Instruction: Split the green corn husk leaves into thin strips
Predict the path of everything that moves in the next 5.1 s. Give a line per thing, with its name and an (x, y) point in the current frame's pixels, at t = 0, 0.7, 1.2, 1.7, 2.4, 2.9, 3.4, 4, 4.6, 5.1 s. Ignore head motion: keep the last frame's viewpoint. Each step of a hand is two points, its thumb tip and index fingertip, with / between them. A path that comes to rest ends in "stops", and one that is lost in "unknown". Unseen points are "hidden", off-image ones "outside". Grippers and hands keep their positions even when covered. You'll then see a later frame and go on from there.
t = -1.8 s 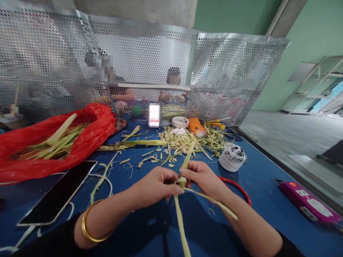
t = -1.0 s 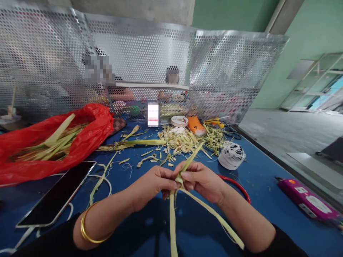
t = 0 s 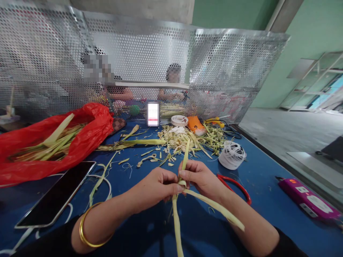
knotted bunch of green corn husk strips: (182, 185) (182, 186) (172, 173) (160, 156) (162, 160) (165, 159) (168, 164) (169, 163) (171, 166) (175, 175)
left hand: (185, 189)/(183, 196) (186, 192)/(178, 201) (178, 179)/(172, 184) (165, 153)/(163, 161) (169, 159)/(167, 164) (167, 152)/(169, 160) (172, 159)/(172, 162) (172, 157)/(172, 165) (176, 163)/(173, 169) (184, 171)/(184, 182)
right hand: (180, 173)/(181, 177) (174, 171)/(181, 176) (180, 171)/(182, 177) (172, 199)/(165, 193) (157, 184)/(160, 196) (154, 190)/(159, 203) (159, 185)/(165, 200) (180, 168)/(178, 170) (184, 166)/(182, 173) (178, 166)/(181, 175)

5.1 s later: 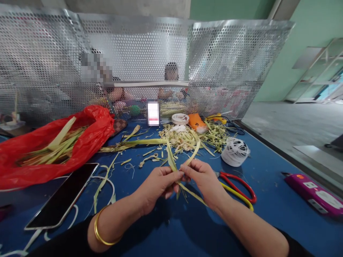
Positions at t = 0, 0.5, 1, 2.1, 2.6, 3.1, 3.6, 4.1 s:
knotted bunch of green corn husk strips: (177, 175) (181, 180) (180, 181) (180, 176) (183, 178) (180, 176) (178, 181) (169, 149)
left hand: (185, 170)/(186, 182) (189, 180)/(186, 189) (187, 172)/(189, 186) (193, 193)/(188, 200) (183, 195)/(182, 200) (190, 200)/(185, 207) (187, 180)/(186, 191) (174, 147)/(178, 150)
right hand: (179, 165)/(183, 174) (185, 162)/(186, 169) (185, 163)/(185, 168) (178, 177)/(184, 181) (182, 180)/(184, 185) (181, 177)/(172, 172) (184, 167)/(182, 164) (186, 146)/(185, 152)

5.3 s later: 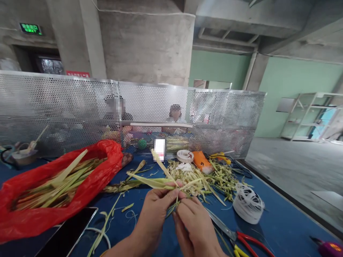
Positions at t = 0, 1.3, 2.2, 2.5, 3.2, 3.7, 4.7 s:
knotted bunch of green corn husk strips: (177, 189) (180, 189) (183, 196) (176, 188) (178, 196) (179, 199) (181, 202)
left hand: (182, 188)/(181, 185) (183, 192)/(184, 195) (187, 195)/(190, 202) (177, 186)/(179, 185) (179, 192)/(180, 192) (181, 194)/(180, 200) (183, 196)/(186, 205)
right hand: (177, 211)/(174, 221) (189, 189)/(190, 196) (187, 183)/(190, 195) (194, 183)/(194, 187) (183, 194)/(180, 199) (186, 200)/(181, 199) (185, 187)/(185, 200)

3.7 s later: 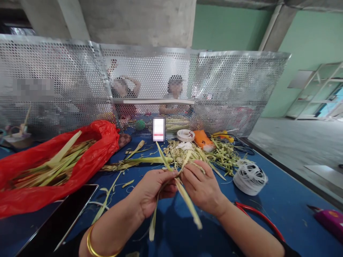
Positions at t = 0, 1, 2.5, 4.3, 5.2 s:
knotted bunch of green corn husk strips: (177, 177) (179, 179) (179, 179) (168, 176) (180, 175)
left hand: (179, 172)/(178, 178) (182, 174)/(184, 182) (187, 195)/(188, 198) (175, 170)/(175, 173) (183, 184)/(189, 176)
right hand: (184, 178)/(178, 177) (183, 166)/(183, 177) (180, 177)/(186, 180) (167, 208)/(157, 197) (185, 169)/(187, 175)

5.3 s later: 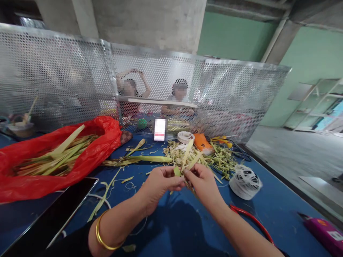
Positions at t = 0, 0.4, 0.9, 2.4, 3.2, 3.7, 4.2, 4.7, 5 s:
left hand: (185, 181)/(187, 177) (175, 169)/(176, 166) (187, 187)/(190, 190) (183, 175)/(174, 171) (181, 176)/(174, 173) (182, 176)/(176, 175) (184, 180)/(178, 178) (181, 173)/(177, 169) (185, 178)/(184, 183)
right hand: (183, 169)/(187, 177) (183, 176)/(177, 171) (186, 168)/(188, 177) (192, 162)/(187, 169) (190, 177)/(195, 186) (193, 178)/(198, 185) (186, 176)/(192, 186) (187, 172)/(185, 177) (187, 175)/(187, 175)

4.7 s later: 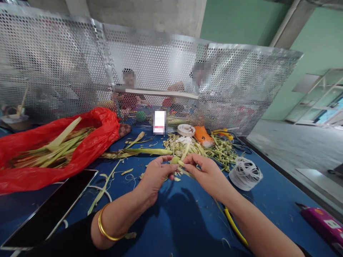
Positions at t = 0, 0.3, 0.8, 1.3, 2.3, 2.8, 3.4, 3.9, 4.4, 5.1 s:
knotted bunch of green corn husk strips: (177, 161) (180, 165) (177, 162) (188, 177) (194, 193) (181, 168) (182, 172) (172, 155) stops
left hand: (181, 166)/(177, 162) (185, 170)/(183, 175) (183, 166)/(183, 168) (190, 183)/(192, 189) (202, 204)/(198, 213) (187, 164)/(187, 172) (188, 171)/(189, 180) (180, 159)/(182, 157) (184, 164)/(183, 161) (183, 159)/(182, 160)
right hand: (186, 164)/(184, 169) (186, 167)/(187, 167) (187, 166)/(188, 172) (186, 161)/(190, 165) (187, 155)/(192, 164) (193, 150)/(189, 159) (191, 154)/(192, 160) (189, 157)/(192, 165) (174, 169)/(170, 172) (177, 167)/(174, 177)

